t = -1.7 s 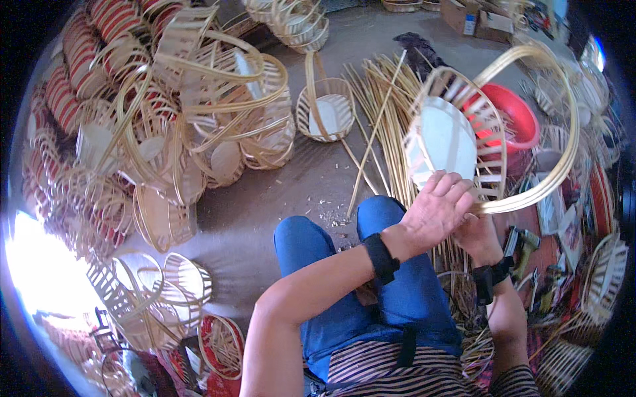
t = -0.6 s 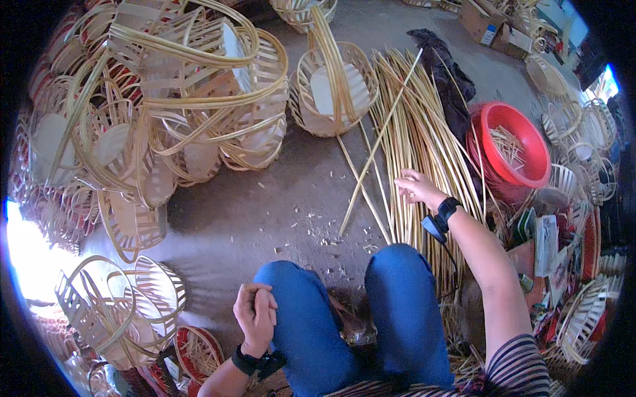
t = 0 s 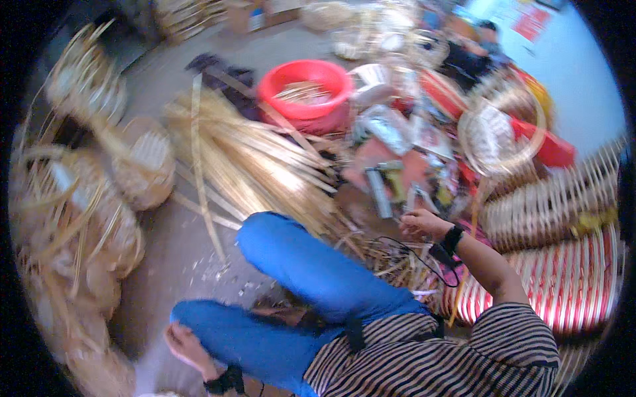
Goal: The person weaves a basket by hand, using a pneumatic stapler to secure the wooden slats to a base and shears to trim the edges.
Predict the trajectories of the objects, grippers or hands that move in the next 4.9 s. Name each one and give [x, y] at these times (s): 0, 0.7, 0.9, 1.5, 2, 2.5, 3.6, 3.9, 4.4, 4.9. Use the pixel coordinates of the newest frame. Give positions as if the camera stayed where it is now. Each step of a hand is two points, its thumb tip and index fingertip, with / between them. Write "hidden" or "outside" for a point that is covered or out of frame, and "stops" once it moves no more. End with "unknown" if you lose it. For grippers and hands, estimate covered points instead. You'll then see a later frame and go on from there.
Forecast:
woven basket with handle: [495, 135] [495, 135] [495, 135] [489, 132] [488, 127] [458, 93] [266, 91] [199, 92] [127, 137] [138, 136]
left hand: [178, 317]/[181, 314] [160, 343]/[164, 345] [157, 365]/[161, 370] [170, 388]/[174, 392] [168, 391]/[169, 391] [166, 342]/[168, 343] [198, 337]/[202, 335] [221, 339]/[224, 338] [237, 349]/[239, 349] [231, 348]/[231, 347]
right hand: [410, 213]/[408, 218] [483, 185]/[474, 191] [485, 182]/[475, 188] [500, 162]/[487, 164] [488, 155]/[483, 151] [481, 120]/[473, 119] [326, 108]/[319, 118] [250, 94]/[248, 100] [155, 148]/[161, 127] [169, 164]/[165, 137]

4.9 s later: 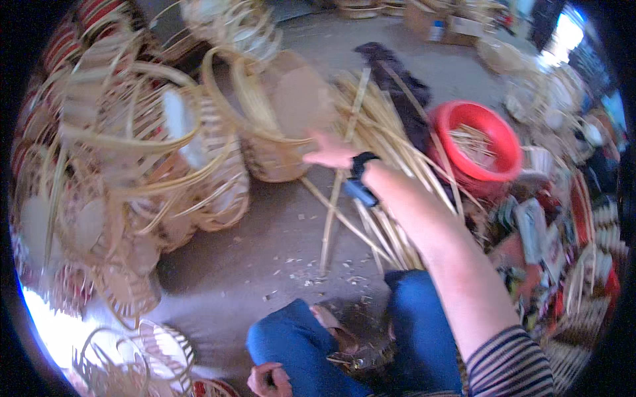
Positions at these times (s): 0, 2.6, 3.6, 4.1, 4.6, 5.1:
nested woven baskets without handles: hidden [596, 307] hidden [601, 260] [593, 266] outside

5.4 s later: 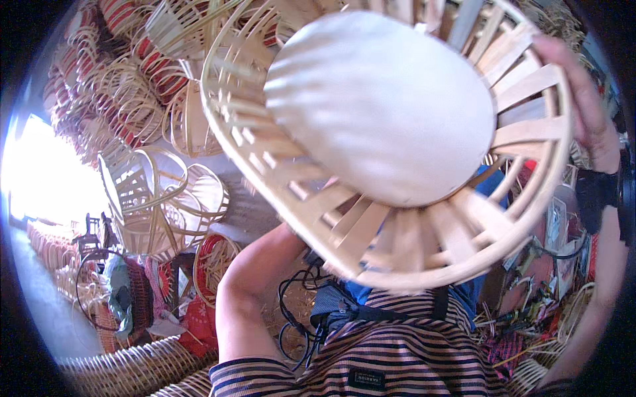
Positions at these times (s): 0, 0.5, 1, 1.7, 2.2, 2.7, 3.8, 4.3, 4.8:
nested woven baskets without handles: [383, 124] [308, 159] [299, 173] [309, 179] [311, 180] [307, 174] stops
nested woven baskets without handles: [578, 349] [578, 349] [578, 349] [578, 349] [578, 349] [578, 349] [567, 362] [557, 369] [559, 364]
left hand: [362, 177]/[371, 170] [294, 208]/[305, 206] [281, 211]/[292, 212] [300, 224]/[301, 217] [304, 216]/[309, 217] [323, 165]/[324, 167] unknown
right hand: [563, 43]/[531, 51] [379, 125]/[379, 145] [360, 164]/[360, 170] [362, 184]/[365, 176] [454, 136]/[443, 138] [567, 234]/[558, 232] unknown

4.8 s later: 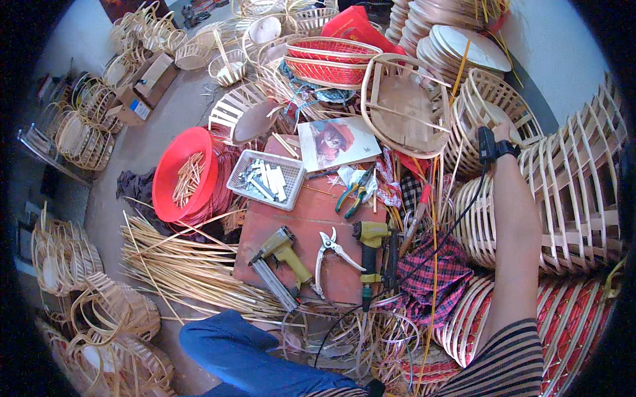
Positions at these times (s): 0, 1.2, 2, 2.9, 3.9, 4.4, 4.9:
nested woven baskets without handles: [491, 119] [503, 116] [472, 54] outside outside outside outside
right hand: [505, 114]/[497, 119] [498, 120]/[492, 124] [473, 74]/[466, 75] [189, 375]/[186, 368] [197, 288]/[202, 286] [294, 266]/[299, 264] [282, 279]/[274, 267]

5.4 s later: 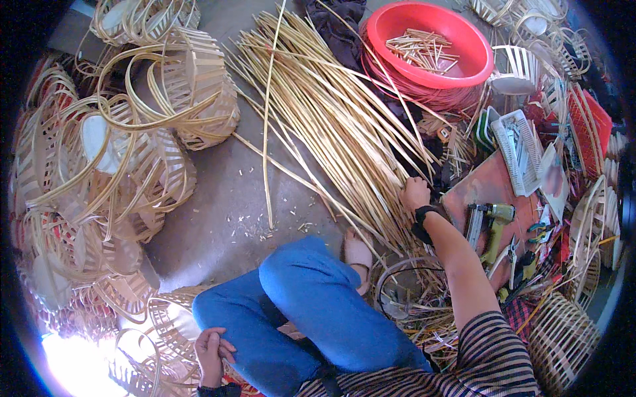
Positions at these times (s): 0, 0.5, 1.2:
few long bamboo strips: [343, 119] [349, 107] [344, 107]
left hand: [216, 325]/[227, 323] [206, 324]/[220, 324] [201, 329]/[215, 333]
right hand: [406, 184]/[414, 178] [409, 160]/[415, 150] [385, 168]/[392, 163]

